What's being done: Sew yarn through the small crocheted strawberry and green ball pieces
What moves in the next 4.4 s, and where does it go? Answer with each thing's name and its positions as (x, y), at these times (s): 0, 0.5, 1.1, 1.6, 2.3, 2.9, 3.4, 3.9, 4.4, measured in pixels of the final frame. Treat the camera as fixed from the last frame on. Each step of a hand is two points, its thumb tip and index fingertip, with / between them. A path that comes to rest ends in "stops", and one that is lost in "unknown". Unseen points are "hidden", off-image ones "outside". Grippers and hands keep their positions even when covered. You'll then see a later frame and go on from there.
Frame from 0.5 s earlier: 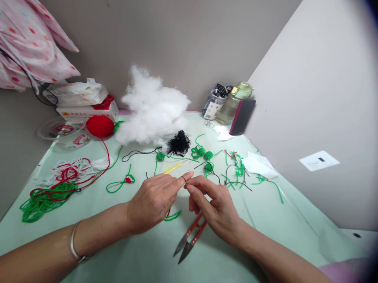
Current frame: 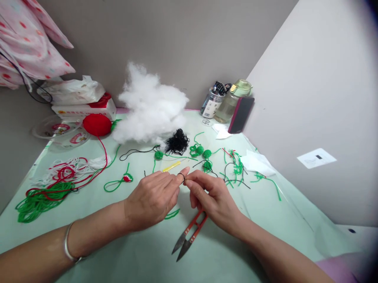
needle threaded with black yarn: (182, 177) (180, 175) (184, 175) (182, 178) (181, 179) (181, 171) (185, 165) (195, 168) (199, 182)
left hand: (177, 187)/(188, 176) (176, 185)/(190, 172) (174, 183)/(189, 171) (173, 183)/(189, 170) (179, 175)/(177, 178) (171, 175)/(168, 176) (166, 172)/(167, 172) (175, 187)/(175, 188) (185, 205)/(190, 174)
right hand: (187, 181)/(187, 193) (185, 180)/(184, 190) (184, 176)/(186, 188) (184, 177)/(187, 189) (187, 183)/(185, 188) (193, 174)/(191, 177) (201, 163)/(202, 168) (218, 155)/(225, 161) (209, 165)/(209, 170)

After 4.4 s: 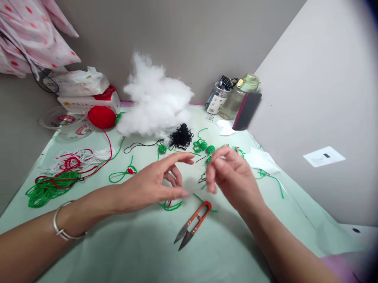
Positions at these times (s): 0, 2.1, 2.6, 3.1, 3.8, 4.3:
needle threaded with black yarn: (203, 175) (201, 172) (195, 170) (194, 171) (192, 175) (194, 180)
small red and green crocheted strawberry piece: (132, 170) hidden (179, 166) (181, 167) (182, 170) (185, 172)
right hand: (214, 157)/(214, 163) (206, 159)/(206, 164) (200, 172)/(196, 176) (201, 174)/(196, 179) (200, 176)/(195, 183) (193, 175)/(193, 180)

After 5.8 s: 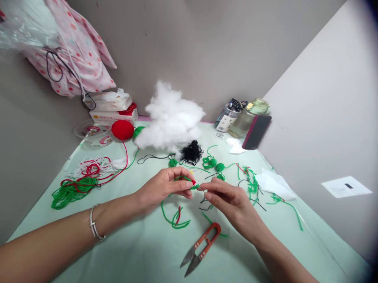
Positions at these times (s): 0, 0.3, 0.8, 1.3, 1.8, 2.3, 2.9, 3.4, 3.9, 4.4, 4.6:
needle threaded with black yarn: (203, 198) (201, 200) (196, 201) (197, 206) (215, 200) (229, 187) (230, 188) (202, 192) stops
small red and green crocheted strawberry piece: (194, 185) (196, 190) (193, 186) (191, 195) (197, 206) (195, 203) (195, 202) (192, 186) stops
left hand: (195, 184)/(193, 182) (197, 189)/(196, 188) (198, 188)/(193, 185) (203, 204)/(194, 199) (203, 209)/(194, 205) (201, 204)/(193, 202) (200, 206)/(193, 202) (196, 189)/(191, 186) (195, 188)/(192, 185) (195, 190)/(189, 187) (195, 190)/(190, 187)
right hand: (205, 193)/(198, 194) (202, 192)/(201, 198) (197, 194)/(198, 200) (197, 198)/(196, 204) (225, 171)/(227, 181) (260, 155)/(268, 168) (267, 155)/(276, 167) (212, 191)/(207, 193) (209, 194)/(203, 198) stops

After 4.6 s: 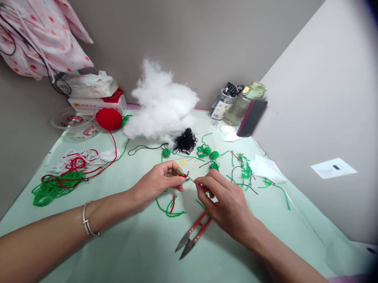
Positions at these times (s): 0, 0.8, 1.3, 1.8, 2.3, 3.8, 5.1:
needle threaded with black yarn: (192, 180) (190, 180) (191, 178) (192, 188) (189, 183) (209, 172) (198, 177)
small red and green crocheted strawberry piece: (183, 175) (182, 177) (182, 177) (183, 173) (183, 173) (189, 181) (190, 177)
left hand: (188, 179)/(183, 176) (188, 183)/(181, 179) (189, 181)/(182, 179) (185, 176)/(184, 174) (177, 177)/(185, 176) (190, 184)/(186, 181) (190, 175)/(186, 177)
right hand: (201, 183)/(195, 186) (201, 187)/(196, 195) (202, 185)/(194, 193) (192, 180)/(198, 188) (190, 182)/(191, 190) (226, 148)/(228, 154) (208, 170)/(199, 161)

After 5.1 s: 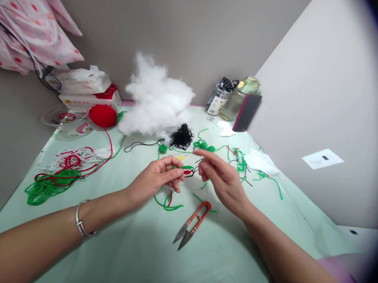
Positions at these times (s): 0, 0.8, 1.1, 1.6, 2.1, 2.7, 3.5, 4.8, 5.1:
needle threaded with black yarn: (194, 171) (194, 169) (193, 170) (195, 171) (194, 169) (184, 187) (188, 185) (187, 191) (185, 191)
left hand: (186, 169)/(182, 171) (184, 167)/(179, 170) (184, 168)/(180, 170) (186, 172)/(185, 172) (186, 171)/(183, 172) (185, 179)/(179, 178) (184, 169)/(178, 169) (181, 176)/(175, 179) (177, 174)/(179, 178)
right hand: (203, 164)/(195, 156) (210, 168)/(202, 174) (209, 169)/(201, 176) (201, 170)/(198, 175) (197, 170)/(193, 170) (194, 192)/(186, 197) (201, 183)/(200, 192) (190, 182)/(190, 189) (191, 182)/(191, 189)

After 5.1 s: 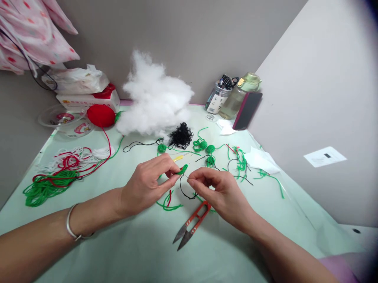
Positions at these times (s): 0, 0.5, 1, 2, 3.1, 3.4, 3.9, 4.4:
needle threaded with black yarn: (184, 191) (183, 191) (182, 187) (182, 177) (188, 174) (188, 175) (188, 177) (193, 173)
left hand: (176, 174)/(178, 178) (174, 177)/(180, 184) (175, 179)/(180, 185) (185, 175)/(177, 178) (183, 169)/(174, 172) (184, 171)/(175, 174) (181, 175)/(174, 180) (184, 170)/(182, 174)
right hand: (190, 182)/(190, 189) (190, 171)/(189, 185) (186, 173)/(185, 186) (195, 176)/(185, 177) (199, 173)/(194, 178) (198, 173)/(194, 180) (197, 175)/(193, 185) (205, 170)/(198, 176)

